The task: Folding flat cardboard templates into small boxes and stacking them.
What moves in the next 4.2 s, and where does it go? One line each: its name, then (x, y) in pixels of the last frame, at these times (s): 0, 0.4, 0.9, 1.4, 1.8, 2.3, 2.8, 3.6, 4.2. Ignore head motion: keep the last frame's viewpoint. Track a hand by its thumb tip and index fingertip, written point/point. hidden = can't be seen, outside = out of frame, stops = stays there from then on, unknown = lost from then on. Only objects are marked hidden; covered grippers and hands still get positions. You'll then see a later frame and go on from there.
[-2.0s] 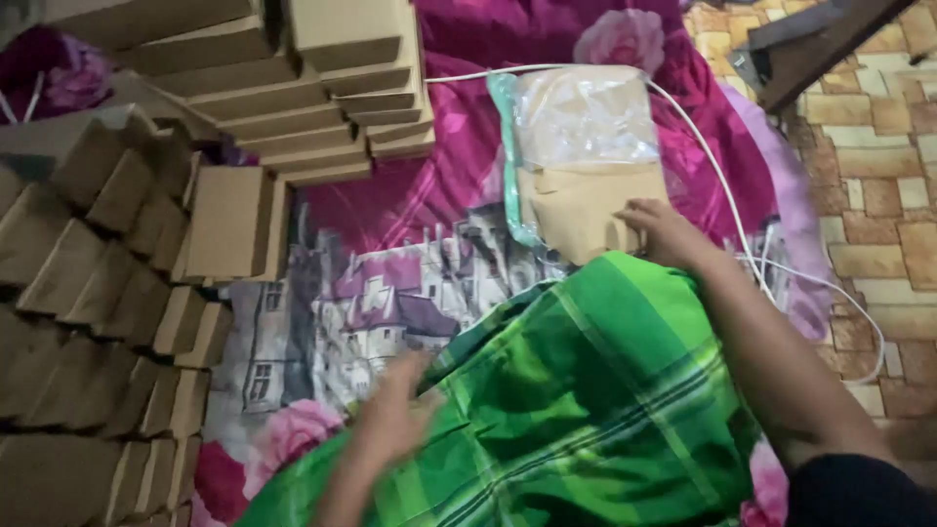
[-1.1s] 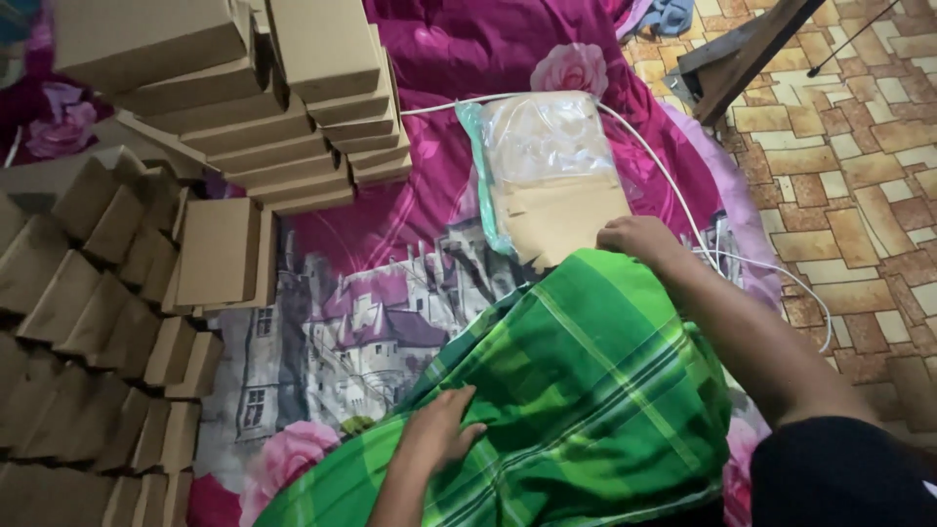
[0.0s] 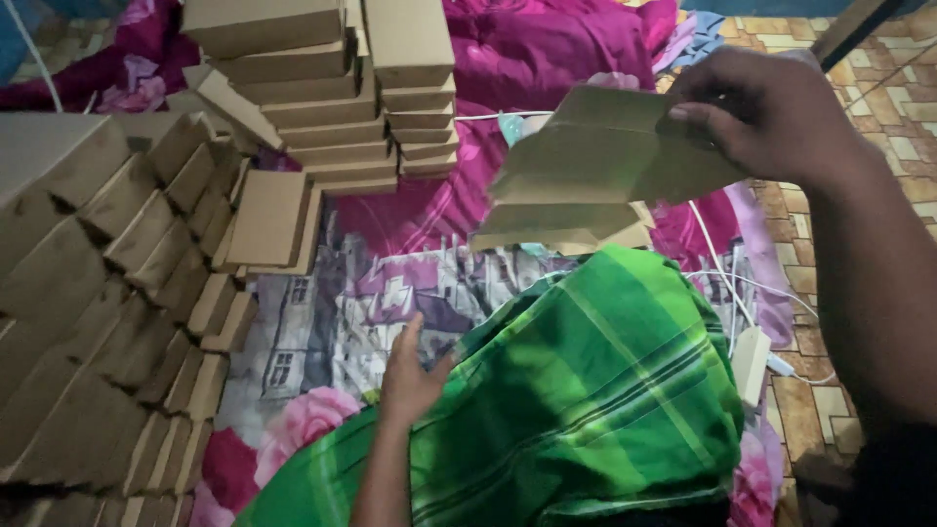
brown cardboard box template: (608, 158) (439, 244) (389, 291) (394, 286) (396, 277) (396, 279) (395, 281) (394, 273) (406, 271)
left hand: (451, 355)/(419, 315) (377, 335)/(372, 336) (397, 376)/(389, 375) (373, 377)/(380, 362) (390, 354)/(398, 356) (395, 349)/(395, 355) (395, 353)/(387, 360) (382, 337)/(357, 347) (402, 353)/(406, 339)
right hand: (680, 113)/(678, 100) (508, 178)/(507, 160) (462, 374)/(434, 334) (466, 334)/(459, 333) (476, 311)/(478, 307) (460, 309)/(474, 307) (457, 310)/(475, 295) (480, 283)/(477, 276) (467, 315)/(469, 302)

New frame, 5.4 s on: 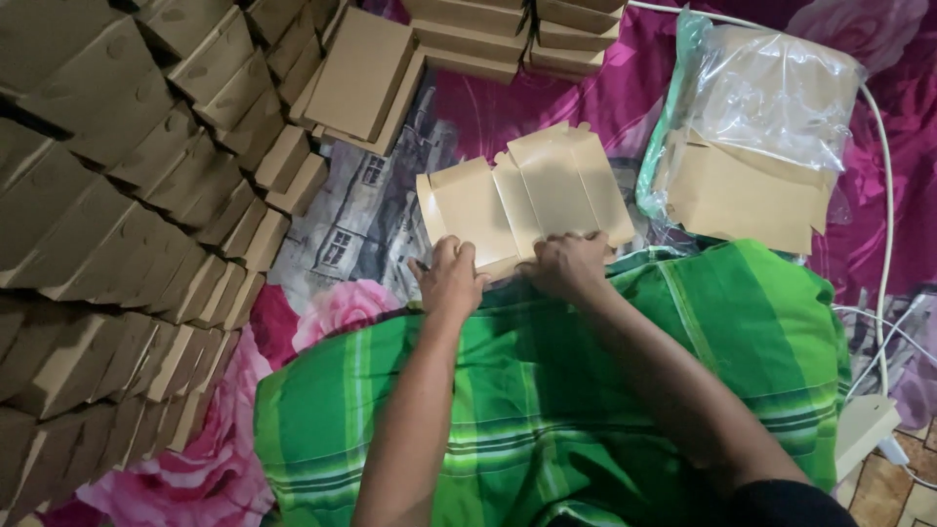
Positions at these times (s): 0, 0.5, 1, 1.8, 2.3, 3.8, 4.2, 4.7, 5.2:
left hand: (486, 278)/(472, 259) (490, 278)/(478, 272) (492, 277)/(481, 271) (484, 278)/(474, 277) (476, 282)/(471, 276) (515, 264)/(508, 262) (507, 259)/(496, 254) (499, 258)/(498, 255) (513, 261)/(512, 263)
right hand: (527, 261)/(541, 260) (517, 262)/(539, 253) (512, 264)/(538, 255) (504, 268)/(531, 252) (489, 272)/(532, 251) (537, 268)/(530, 253) (525, 253)/(538, 246) (529, 248)/(540, 246) (547, 242)/(541, 237)

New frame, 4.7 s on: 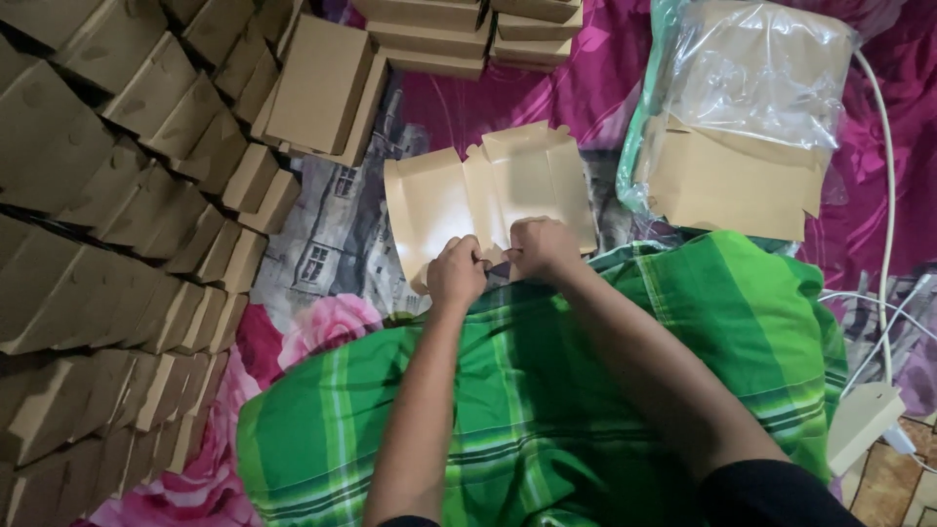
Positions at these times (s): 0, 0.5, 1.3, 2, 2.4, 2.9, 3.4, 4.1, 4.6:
brown cardboard box template: (490, 202) (492, 203) (443, 220) (444, 222) (443, 222) stops
left hand: (479, 263)/(477, 260) (494, 265)/(494, 266) (477, 278)/(472, 277) (492, 268)/(456, 246) (491, 268)/(459, 246) (479, 268)/(459, 251) (491, 269)/(499, 254) (503, 271)/(504, 262) (508, 264)/(506, 254)
right hand: (509, 251)/(520, 247) (525, 245)/(520, 239) (520, 282)/(509, 263) (509, 270)/(521, 228) (511, 268)/(518, 227) (514, 266)/(517, 226) (524, 231)/(519, 214) (530, 260)/(542, 261) (529, 266)/(539, 242)

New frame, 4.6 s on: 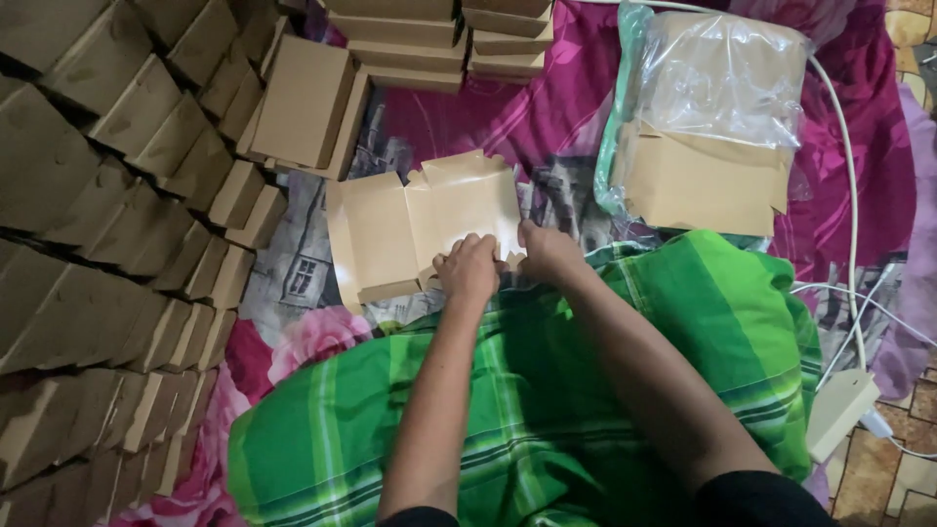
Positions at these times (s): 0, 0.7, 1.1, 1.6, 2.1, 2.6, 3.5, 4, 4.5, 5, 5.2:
brown cardboard box template: (423, 227) (420, 231) (522, 206) (478, 191) (484, 198) (489, 200) (491, 202) (491, 200) (494, 216) stops
left hand: (494, 269)/(492, 259) (515, 263)/(517, 254) (451, 261)/(458, 266) (448, 286)/(462, 259) (466, 298)/(460, 297) (457, 289)/(431, 279) (453, 296)/(434, 276) (494, 299)/(482, 271) (452, 277)/(446, 281) (461, 281)/(438, 266) (460, 283)/(435, 262)
right hand: (514, 270)/(523, 247) (555, 202)/(548, 200) (598, 164)/(575, 176) (539, 202)/(550, 201) (491, 285)/(494, 277) (487, 280)/(489, 275) (496, 262)/(488, 260) (514, 266)/(504, 250) (493, 278)/(489, 247) (487, 272)/(486, 237) (486, 271)/(483, 240)

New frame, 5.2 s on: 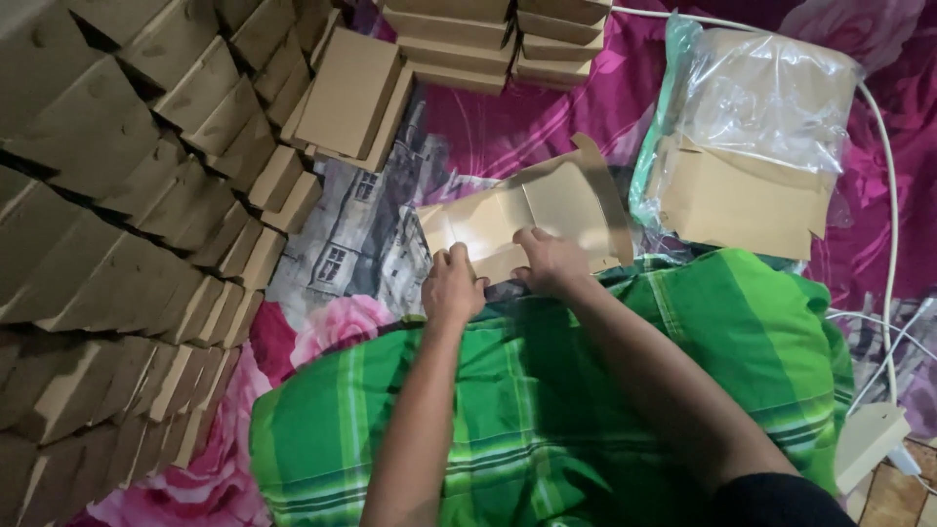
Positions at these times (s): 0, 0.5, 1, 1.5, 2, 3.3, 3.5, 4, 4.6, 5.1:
brown cardboard box template: (523, 220) (518, 227) (501, 240) (435, 383) (438, 407) (447, 407) (441, 403) (448, 401) (449, 403) (455, 390)
left hand: (488, 282)/(465, 259) (489, 300)/(449, 275) (435, 271)/(434, 264) (385, 396)/(388, 383) (390, 428)/(381, 418) (383, 447)/(380, 453) (362, 418)/(367, 418) (407, 455)/(423, 437) (408, 480)/(426, 470) (407, 473)/(422, 488)
right hand: (516, 273)/(515, 242) (511, 288)/(502, 265) (500, 276)/(488, 278) (469, 399)/(454, 395) (436, 419)/(437, 416) (442, 433)/(447, 430) (443, 418)/(442, 417) (439, 448)/(436, 434) (439, 463)/(444, 458) (441, 452)/(451, 439)

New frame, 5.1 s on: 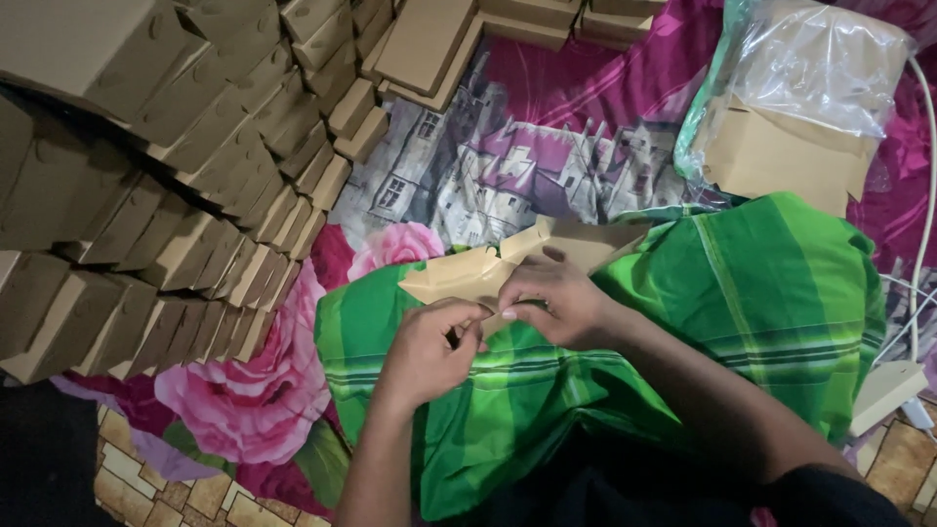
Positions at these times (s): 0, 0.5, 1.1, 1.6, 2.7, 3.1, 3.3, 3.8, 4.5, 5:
brown cardboard box template: (520, 263) (522, 263) (525, 260) (529, 259) (558, 270) (560, 268) (560, 267) (555, 264) (547, 301) (559, 311)
left hand: (474, 327)/(487, 339) (485, 337)/(492, 318) (488, 323)/(490, 309) (476, 324)/(487, 329) (499, 345)/(507, 303) (496, 329)/(503, 314) (495, 329)/(503, 316) (494, 332)/(498, 297) (450, 377)/(487, 364) (466, 328)/(431, 288)
right hand: (502, 318)/(511, 309) (501, 309)/(506, 299) (502, 303)/(507, 299) (504, 305)/(504, 300) (511, 315)/(511, 311) (508, 323)/(509, 314) (510, 328)/(513, 317) (522, 315)/(519, 311) (522, 234)/(507, 230) (527, 239)/(511, 237)

